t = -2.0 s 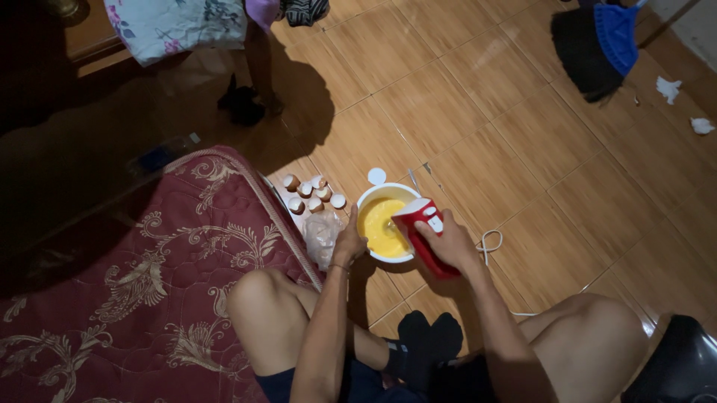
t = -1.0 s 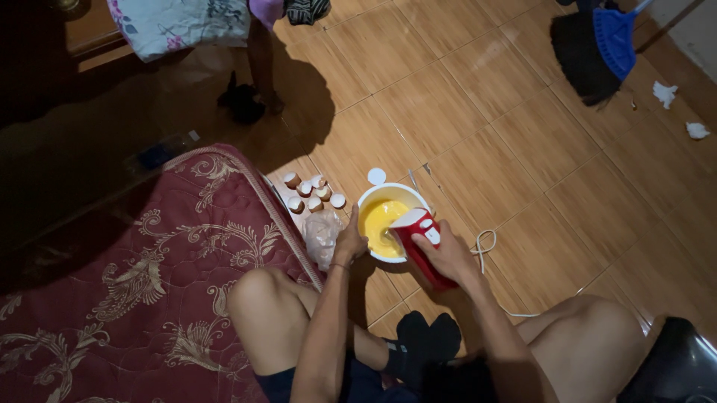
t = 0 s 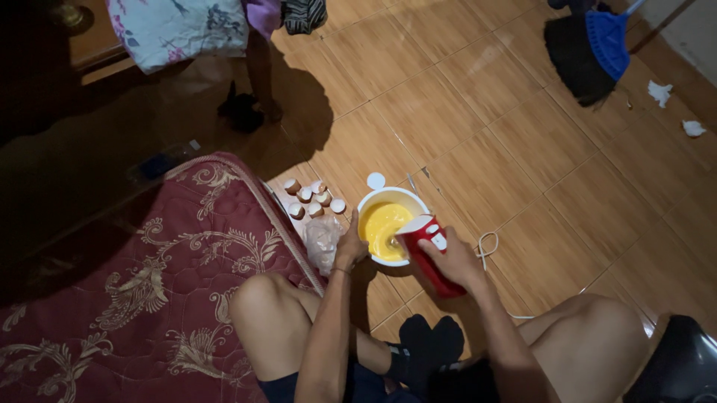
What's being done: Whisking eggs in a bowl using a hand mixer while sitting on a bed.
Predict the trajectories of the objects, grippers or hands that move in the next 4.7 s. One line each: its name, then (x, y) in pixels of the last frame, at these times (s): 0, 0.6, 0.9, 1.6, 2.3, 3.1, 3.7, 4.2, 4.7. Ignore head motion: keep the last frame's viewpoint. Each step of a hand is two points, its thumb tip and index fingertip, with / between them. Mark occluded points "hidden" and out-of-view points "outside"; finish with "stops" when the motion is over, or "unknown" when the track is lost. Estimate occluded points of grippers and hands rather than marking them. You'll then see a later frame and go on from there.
red and white hand mixer: (430, 253) (431, 244) (430, 244) (426, 245) (418, 243) stops

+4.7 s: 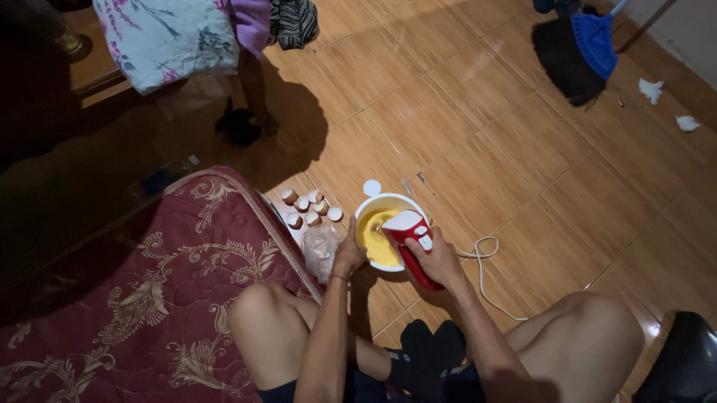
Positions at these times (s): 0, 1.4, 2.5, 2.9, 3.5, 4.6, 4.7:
red and white hand mixer: (413, 247) (428, 260) (404, 258) (425, 264) (434, 255) (426, 235) (426, 236)
right hand: (408, 240)/(426, 235) (421, 249)/(437, 245) (394, 251)/(412, 242) (413, 252)/(429, 246) (425, 239)/(445, 235) (418, 221)/(437, 216) (417, 221)/(437, 216)

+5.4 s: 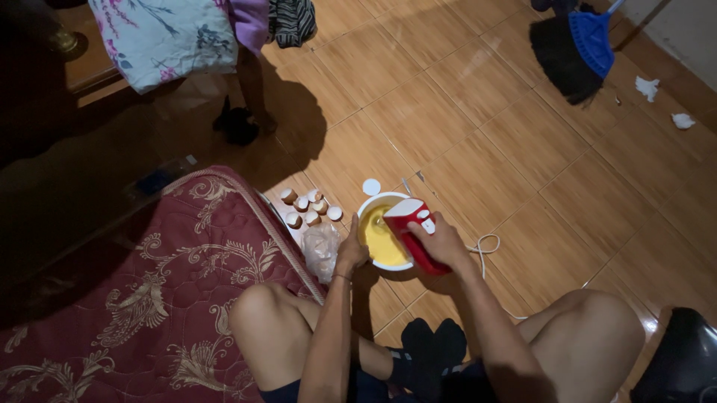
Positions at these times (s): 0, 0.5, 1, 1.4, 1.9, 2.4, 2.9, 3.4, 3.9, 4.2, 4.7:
red and white hand mixer: (416, 234) (411, 239) (406, 246) (406, 248) (408, 255) (410, 260) (412, 263) (416, 262) (419, 259) stops
right hand: (410, 224)/(427, 218) (404, 229)/(420, 220) (401, 240)/(414, 232) (399, 244)/(415, 237) (402, 246)/(415, 242) (418, 245)/(413, 263) (417, 249)/(414, 264) (413, 256)/(414, 258) (416, 251)/(423, 250) (411, 265)/(421, 249) (414, 261)/(427, 236)

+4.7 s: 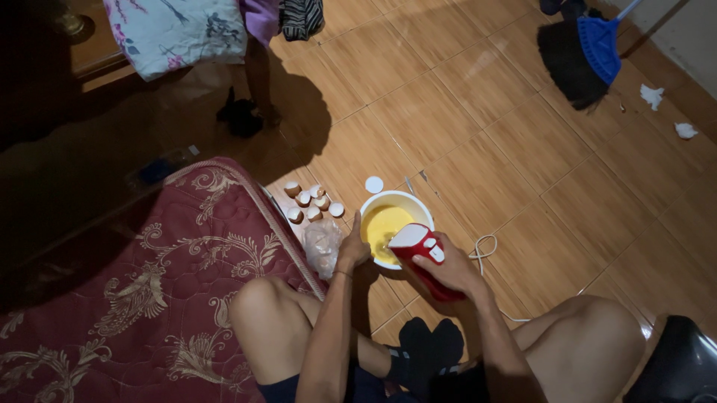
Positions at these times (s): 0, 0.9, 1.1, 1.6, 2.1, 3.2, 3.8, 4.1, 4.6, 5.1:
red and white hand mixer: (426, 260) (434, 242) (428, 236) (408, 233) (419, 242) (422, 238) (414, 244) (414, 250) (423, 256) (436, 259)
left hand: (365, 246)/(354, 209) (363, 245)/(353, 209) (365, 244)/(352, 209) (371, 239)/(354, 205) (359, 225)/(360, 216) (367, 223)/(358, 231) (359, 226)/(355, 216) stops
right hand: (416, 258)/(430, 234) (425, 233)/(446, 217) (418, 228)/(439, 211) (398, 230)/(419, 208) (409, 239)/(430, 218) (411, 231)/(432, 215) (403, 241)/(424, 221) (404, 247)/(424, 227) (411, 250)/(431, 232) (423, 251)/(443, 235)

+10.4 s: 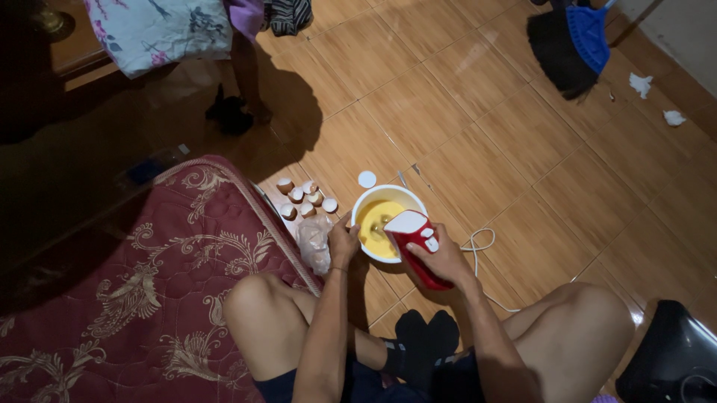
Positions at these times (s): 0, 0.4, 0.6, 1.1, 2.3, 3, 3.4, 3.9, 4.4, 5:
red and white hand mixer: (418, 247) (418, 248) (419, 248) (420, 247) (424, 253) (420, 256) (418, 259) (414, 261) (419, 262) (420, 261)
white mixing bowl: (389, 224) (389, 223) (389, 224) (389, 224) (389, 223) (381, 212) stops
right hand: (409, 246)/(427, 225) (409, 246)/(428, 225) (410, 246)/(429, 225) (410, 246)/(429, 225) (414, 252)/(433, 230) (414, 261)/(430, 238) (414, 267)/(431, 239) (406, 270)/(427, 243) (409, 268)/(430, 243) (411, 264)/(433, 239)

